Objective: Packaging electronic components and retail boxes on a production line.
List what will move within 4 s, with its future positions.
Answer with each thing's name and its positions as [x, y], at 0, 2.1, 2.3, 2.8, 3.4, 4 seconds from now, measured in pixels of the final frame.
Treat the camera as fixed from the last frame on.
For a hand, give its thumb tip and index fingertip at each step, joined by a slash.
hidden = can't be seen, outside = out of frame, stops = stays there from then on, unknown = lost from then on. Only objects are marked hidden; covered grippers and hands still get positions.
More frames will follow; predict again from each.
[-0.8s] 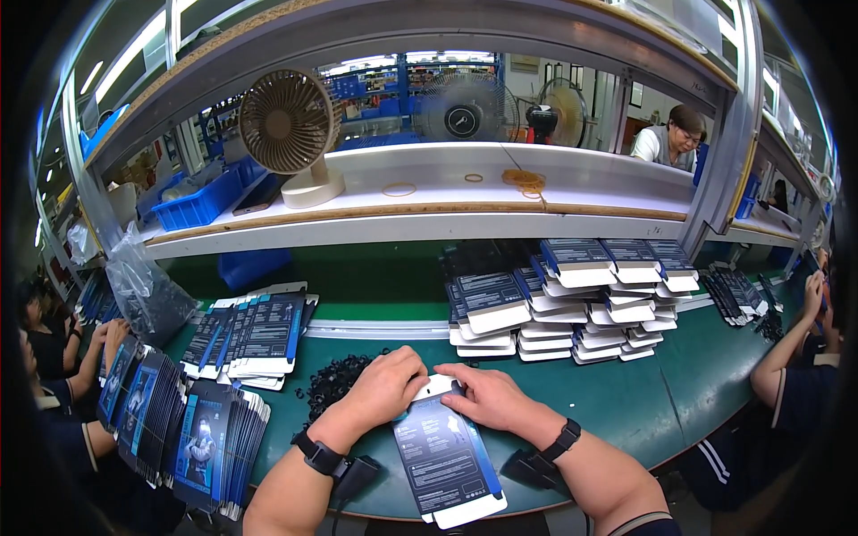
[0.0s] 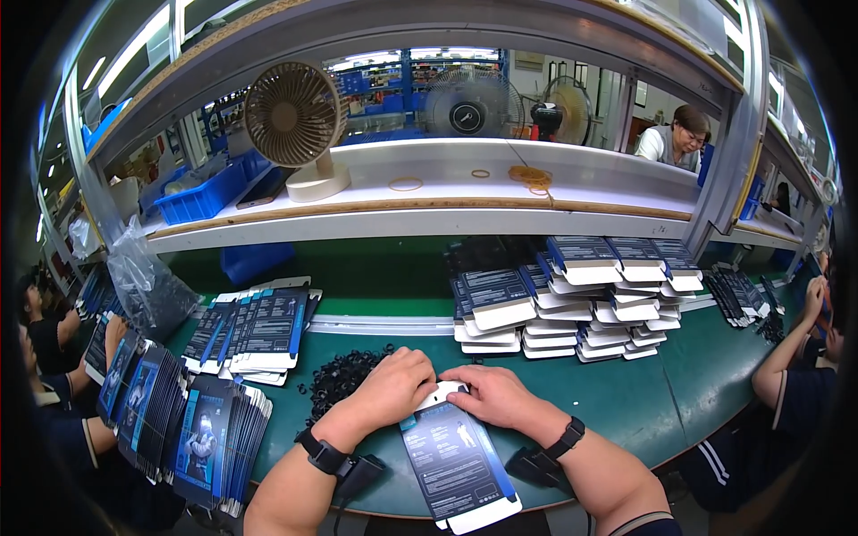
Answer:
flat dark blue retail box: [457, 460] [424, 411] [429, 411] [427, 417] [420, 457] [417, 455]
left hand: [433, 386]/[427, 383] [401, 400]/[403, 393] [403, 406]/[405, 397] [406, 404]/[405, 397] [419, 414]/[411, 404] [419, 415]/[414, 403]
right hand: [450, 398]/[446, 378] outside outside outside outside outside

